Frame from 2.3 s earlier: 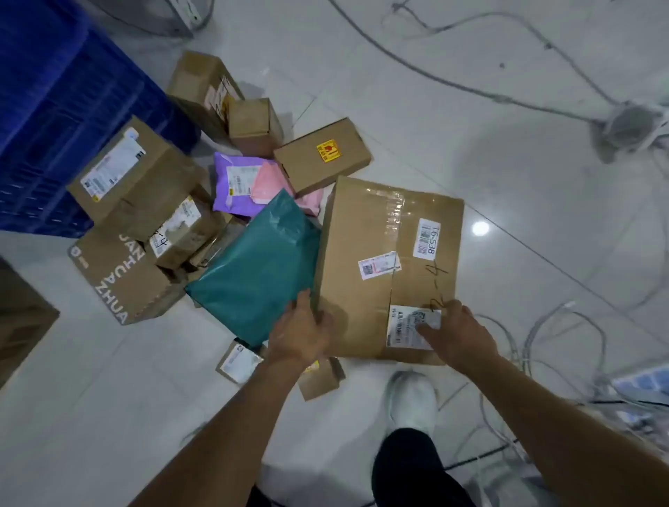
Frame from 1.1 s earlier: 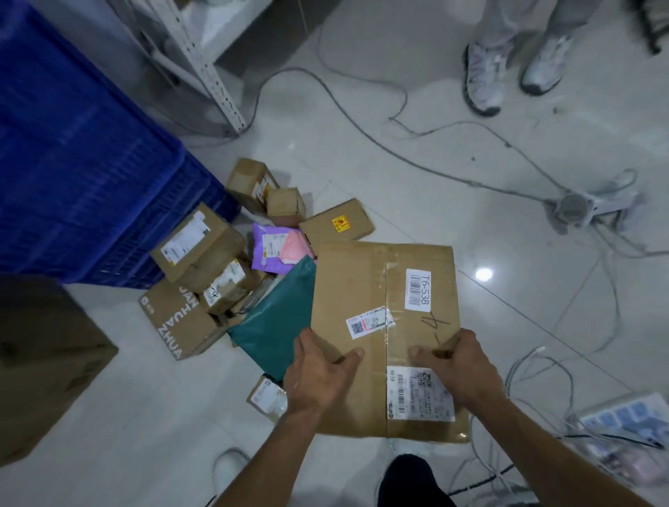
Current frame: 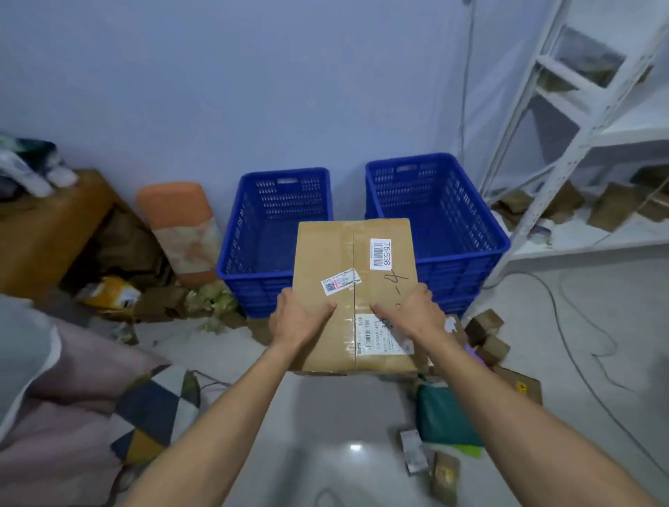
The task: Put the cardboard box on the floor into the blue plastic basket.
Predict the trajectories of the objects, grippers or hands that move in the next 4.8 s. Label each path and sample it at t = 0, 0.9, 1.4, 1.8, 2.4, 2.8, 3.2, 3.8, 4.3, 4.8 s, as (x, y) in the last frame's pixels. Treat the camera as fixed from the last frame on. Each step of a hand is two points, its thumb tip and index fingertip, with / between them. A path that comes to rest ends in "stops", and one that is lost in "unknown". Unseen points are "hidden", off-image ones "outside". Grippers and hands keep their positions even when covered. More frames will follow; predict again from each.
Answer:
large cardboard box with white labels: (355, 296) (285, 192) (277, 199) (282, 208) (275, 201) (283, 216) (289, 231) (292, 236) (287, 223) (286, 223)
left hand: (334, 302)/(299, 296) (262, 171)/(238, 177) (252, 170)/(229, 181) (254, 189)/(236, 198) (263, 184)/(256, 202) (279, 207)/(277, 215) (284, 226)/(284, 234) (289, 237)/(291, 240) (279, 217)/(277, 229) (273, 179)/(268, 186)
right hand: (370, 304)/(413, 293) (289, 171)/(321, 165) (273, 174)/(303, 173) (275, 183)/(295, 183) (271, 160)/(278, 149) (265, 177)/(265, 162) (271, 198)/(273, 184) (285, 217)/(287, 208) (292, 215)/(290, 202) (285, 188)/(284, 170)

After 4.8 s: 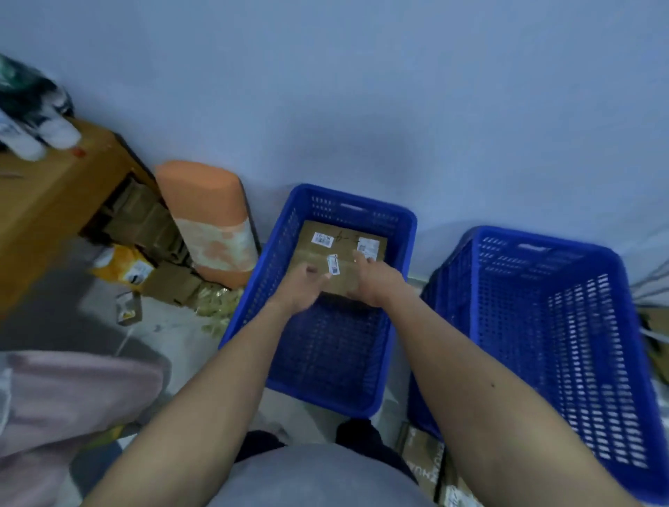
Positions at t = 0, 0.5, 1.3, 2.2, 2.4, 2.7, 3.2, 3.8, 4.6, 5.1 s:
cardboard box with ZHUAN lettering: (422, 460) (422, 460) (422, 460) (422, 460) (422, 460) (416, 469) (415, 467) (425, 504) outside (407, 503)
left hand: (332, 275)/(322, 276) (355, 354)/(344, 335) outside (413, 492)/(438, 480) (405, 465)/(437, 475) (410, 460)/(443, 474) (402, 453)/(445, 467) (405, 503)/(451, 491) outside outside/(410, 453)
right hand: (347, 294)/(355, 251) (396, 428)/(435, 390) outside outside (397, 496)/outside (397, 481)/(435, 500) (397, 479)/(438, 495) outside outside outside/(462, 504)

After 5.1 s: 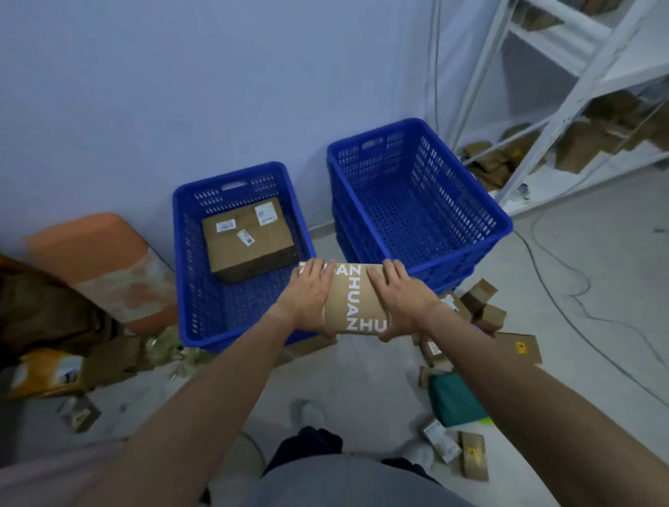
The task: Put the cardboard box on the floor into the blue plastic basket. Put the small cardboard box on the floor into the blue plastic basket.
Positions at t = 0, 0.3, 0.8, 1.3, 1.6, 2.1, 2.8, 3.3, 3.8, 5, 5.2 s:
cardboard box with ZHUAN lettering: (351, 298) (295, 264) (250, 246) (260, 256) (266, 268) (280, 283) (287, 275) stops
left hand: (344, 336)/(332, 264) (286, 302)/(275, 232) (253, 279)/(225, 227) (278, 282)/(232, 256) (289, 284)/(241, 272) (304, 283)/(263, 293) (296, 291)/(265, 295) (269, 259)/(234, 254) (306, 268)/(288, 247) (515, 482)/(503, 439) (502, 478)/(495, 444)
right hand: (377, 340)/(372, 265) (320, 302)/(314, 235) (284, 270)/(258, 215) (295, 257)/(250, 232) (296, 260)/(252, 248) (290, 271)/(265, 268) (290, 264)/(280, 261) (293, 242)/(288, 238) (345, 253)/(346, 251) outside outside

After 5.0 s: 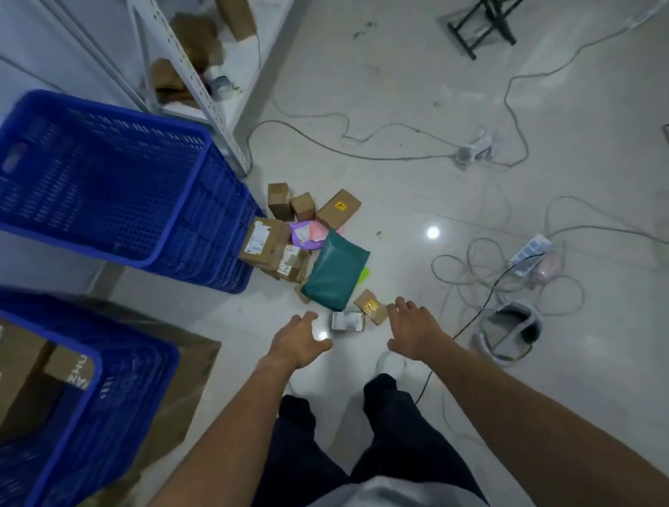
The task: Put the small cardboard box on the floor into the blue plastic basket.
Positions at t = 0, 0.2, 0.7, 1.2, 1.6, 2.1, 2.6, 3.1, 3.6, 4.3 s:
small cardboard box with white label: (347, 321) (347, 321) (347, 321) (346, 324) (347, 322) (350, 297) (345, 279) (216, 271) (64, 269) (82, 202)
left hand: (333, 341)/(315, 315) (345, 335)/(330, 315) (341, 331)/(334, 314) (336, 333)/(338, 310) (339, 333)/(339, 312) (342, 313)/(339, 286) (340, 308)/(324, 264) (220, 307)/(192, 259) (80, 306)/(32, 257) (91, 223)/(53, 206)
right hand: (389, 340)/(394, 312) (392, 340)/(395, 318) (359, 332)/(360, 315) (353, 329)/(351, 310) (355, 330)/(351, 308) (365, 309)/(358, 282) (360, 302)/(350, 255) (240, 298)/(220, 239) (110, 287)/(64, 234) (107, 206)/(64, 175)

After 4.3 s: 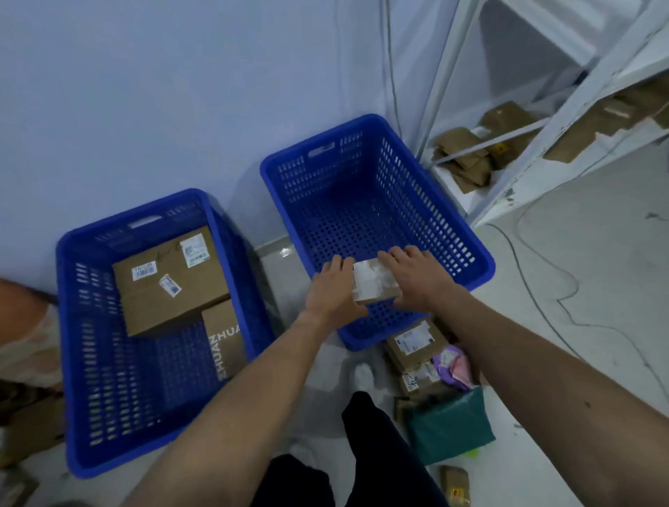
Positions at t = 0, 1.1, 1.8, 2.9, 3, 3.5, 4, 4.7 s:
small cardboard box with white label: (374, 280) (373, 320) stops
left hand: (368, 309)/(352, 265) (369, 332)/(355, 314) (378, 302)/(355, 281) outside/(410, 466) outside/(436, 488) outside outside (443, 490)/(470, 482)
right hand: (389, 302)/(381, 247) (382, 316)/(377, 301) (394, 312)/(397, 290) outside outside outside outside outside/(479, 506)

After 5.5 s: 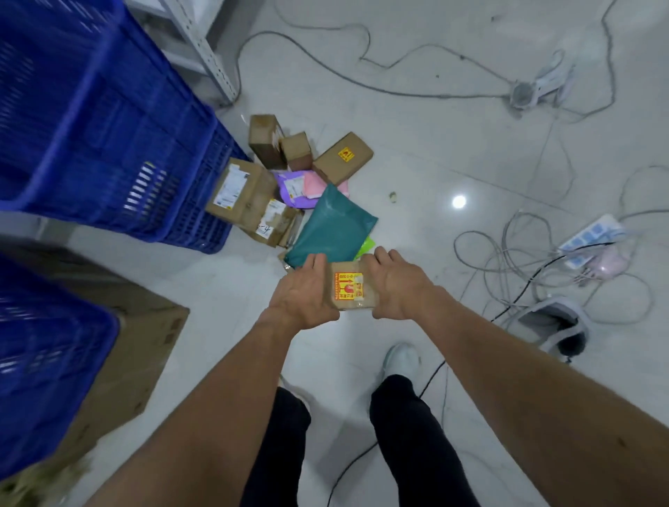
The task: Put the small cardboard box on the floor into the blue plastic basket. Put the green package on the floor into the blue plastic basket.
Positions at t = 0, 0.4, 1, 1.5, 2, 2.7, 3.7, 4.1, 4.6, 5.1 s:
small cardboard box with yellow sticker: (351, 285) (243, 293) outside outside outside (109, 182) (88, 176) (88, 176) (88, 176) hidden
left hand: (336, 312)/(323, 271) (221, 342)/(194, 276) outside outside outside (117, 196)/(92, 194) outside (3, 299)/(7, 282) (167, 308)/(163, 308) (298, 277)/(295, 282)
right hand: (372, 313)/(364, 261) (272, 335)/(262, 255) outside outside (6, 97)/outside (124, 168)/(101, 161) (11, 141)/(21, 120) (116, 276)/(133, 245) (277, 295)/(289, 272) (355, 251)/(360, 243)

